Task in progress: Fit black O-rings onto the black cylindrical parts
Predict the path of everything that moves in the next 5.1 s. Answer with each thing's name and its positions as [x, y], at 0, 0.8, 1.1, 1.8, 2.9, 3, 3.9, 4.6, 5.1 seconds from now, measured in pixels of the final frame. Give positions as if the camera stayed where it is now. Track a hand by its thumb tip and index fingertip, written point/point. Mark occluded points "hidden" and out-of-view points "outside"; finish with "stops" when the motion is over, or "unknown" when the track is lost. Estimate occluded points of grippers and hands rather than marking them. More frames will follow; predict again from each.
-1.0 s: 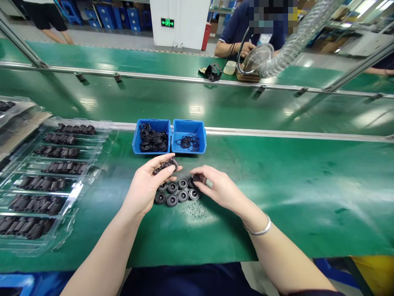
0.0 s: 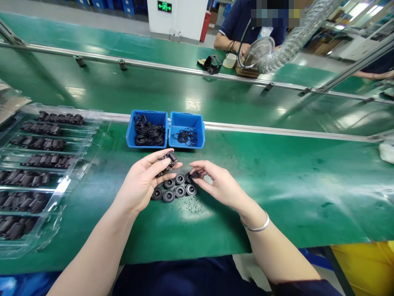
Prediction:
bunch of black cylindrical parts: [167, 162] [166, 162] [166, 164] [148, 156] [148, 158] [151, 158] [161, 163] [167, 163] [177, 180]
left hand: [171, 159]/[172, 150] [171, 159]/[174, 149] [151, 144]/[174, 149] [145, 148]/[160, 144] [143, 146]/[161, 145] [146, 146]/[162, 145] [165, 154]/[169, 149] [177, 165]/[175, 153] [191, 187]/[189, 167]
right hand: [197, 179]/[189, 166] [194, 178]/[185, 167] [195, 176]/[189, 165] [196, 172]/[192, 162] [196, 174]/[192, 164] [195, 176]/[189, 166] [193, 179]/[187, 168] [197, 177]/[194, 162] [191, 183]/[193, 175]

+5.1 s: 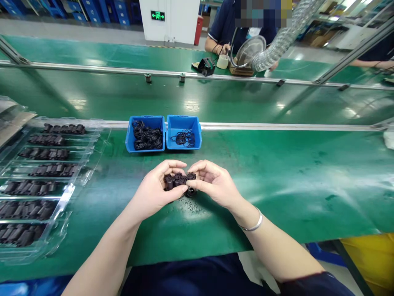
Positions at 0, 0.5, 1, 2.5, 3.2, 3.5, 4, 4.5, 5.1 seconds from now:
bunch of black cylindrical parts: [175, 180] [168, 171] [170, 166] [165, 165] [161, 173] [163, 178] [158, 169] [159, 172] [154, 178]
small black cylindrical part: [191, 177] [197, 166] [197, 188] [193, 191] stops
small black cylindrical part: hidden hidden hidden hidden hidden [177, 175] [183, 166] [179, 168] [175, 171]
left hand: [189, 186]/[186, 167] [177, 168]/[176, 161] [172, 166]/[174, 159] [171, 166]/[172, 157] [171, 176]/[165, 156] [175, 183]/[174, 163] [164, 169]/[163, 159] [165, 171]/[165, 164] [168, 173]/[172, 172]
right hand: [188, 183]/[191, 175] [201, 166]/[195, 161] [196, 195]/[190, 189] [182, 211]/[174, 171] [178, 186]/[177, 159] [173, 180]/[173, 174] [187, 162]/[180, 162] [184, 168]/[180, 166] [178, 175]/[173, 169]

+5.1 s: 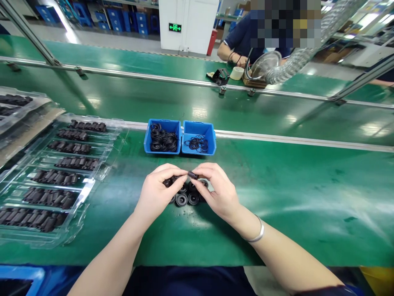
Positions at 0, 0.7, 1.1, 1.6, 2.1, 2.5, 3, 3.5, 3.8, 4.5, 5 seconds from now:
bunch of black cylindrical parts: [172, 180] [170, 180] [162, 171] [126, 100] [132, 93] [136, 108] [151, 158] [152, 162] [153, 162] [156, 162] [171, 166]
small black cylindrical part: [193, 175] [193, 178] [210, 171] [226, 168] [227, 169] [225, 168] [224, 172] [205, 175] [196, 183] [195, 182] [192, 186]
left hand: [186, 177]/[189, 176] [183, 176]/[187, 178] [170, 159]/[169, 161] [133, 85]/[133, 91] [135, 77]/[137, 83] [142, 96]/[141, 97] [156, 148]/[156, 148] [158, 152]/[158, 152] [158, 153]/[159, 151] [161, 156]/[162, 151] [174, 168]/[172, 156]
right hand: [195, 180]/[193, 174] [194, 183]/[188, 175] [210, 177]/[213, 167] [227, 174]/[227, 166] [228, 174]/[228, 166] [230, 169]/[224, 165] [227, 168]/[221, 170] [205, 180]/[202, 173] [199, 188]/[191, 179] [195, 187]/[191, 179] [194, 183]/[195, 164]

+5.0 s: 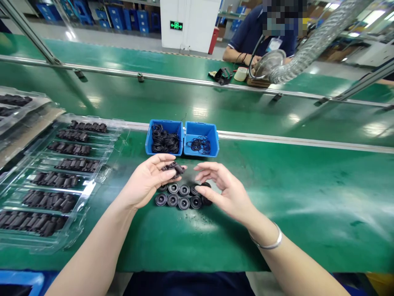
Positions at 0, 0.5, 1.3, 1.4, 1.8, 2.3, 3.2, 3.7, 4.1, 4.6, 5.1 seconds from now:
bunch of black cylindrical parts: [173, 169] [179, 178] [166, 168] [166, 168] [166, 167] [165, 168] [170, 170] [174, 175] [166, 167] stops
small black cylindrical part: hidden [195, 180] [201, 201] [199, 203] [197, 201] [198, 202] [194, 198] stops
small black cylindrical part: hidden hidden hidden hidden hidden hidden hidden [185, 177] [186, 182] [184, 183] [183, 187]
left hand: [177, 171]/[174, 159] [188, 186]/[186, 170] [177, 169]/[174, 158] [177, 169]/[174, 158] [176, 169]/[174, 159] [175, 168]/[174, 158] [177, 172]/[178, 160] [183, 179]/[182, 168] [173, 167]/[173, 160] [171, 166]/[172, 159] [174, 169]/[173, 161]
right hand: [198, 187]/[199, 168] [196, 185]/[195, 176] [202, 206]/[193, 198] [200, 207]/[190, 199] [199, 205]/[192, 197] [199, 205]/[195, 201] [184, 208]/[185, 175] [182, 183]/[186, 170] [187, 187]/[179, 181] [184, 188]/[179, 180] [185, 194]/[180, 185]

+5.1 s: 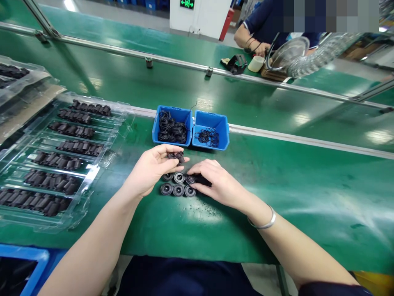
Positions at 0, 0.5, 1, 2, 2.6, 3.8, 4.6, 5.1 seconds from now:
bunch of black cylindrical parts: [175, 156] [182, 163] [173, 154] [176, 155] [182, 160] [165, 147] [173, 157] hidden
small black cylindrical part: hidden [189, 165] [202, 165] [191, 191] stops
small black cylindrical part: hidden hidden hidden hidden [189, 163] [180, 176] stops
small black cylindrical part: hidden hidden hidden hidden hidden hidden [177, 155] [189, 148]
left hand: [184, 159]/[183, 151] [190, 171]/[189, 154] [183, 159]/[182, 150] [180, 157]/[179, 147] [187, 167]/[188, 150] [172, 150]/[174, 138] [179, 156]/[177, 144] [176, 151]/[176, 146]
right hand: [193, 186]/[189, 176] [190, 165]/[191, 162] [205, 162]/[199, 164] [192, 195]/[185, 190] [184, 170]/[187, 156] [183, 180]/[173, 175] [178, 155]/[173, 152] [193, 145]/[189, 141]

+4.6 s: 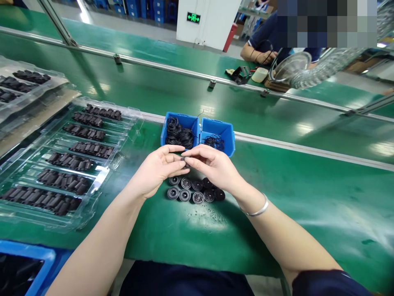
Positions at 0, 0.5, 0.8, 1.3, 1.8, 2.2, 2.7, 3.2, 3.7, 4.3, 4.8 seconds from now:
small black cylindrical part: [187, 160] [199, 154] [198, 156] [193, 157] [193, 158] [191, 158] [194, 175] [185, 194] [186, 196] [186, 196] hidden
small black cylindrical part: hidden [169, 156] [168, 162] [171, 166] [165, 161] [160, 157] [154, 152] [161, 149] [172, 149] [184, 157] [175, 177]
left hand: [188, 161]/[185, 149] [185, 157]/[185, 151] [187, 158]/[188, 158] [187, 161]/[191, 159] [187, 162]/[192, 160] [187, 162]/[190, 166] [159, 135]/[158, 142] [164, 149]/[163, 138] [175, 147]/[176, 138] [169, 141]/[176, 137] [167, 141]/[170, 139]
right hand: [187, 160]/[182, 157] [202, 152]/[198, 147] [201, 155]/[198, 148] [199, 156]/[193, 151] [198, 156]/[191, 152] [194, 157]/[189, 152] [193, 178]/[192, 174] [188, 199]/[176, 193] [191, 169]/[192, 152] [186, 160]/[184, 153] [177, 182]/[169, 177]

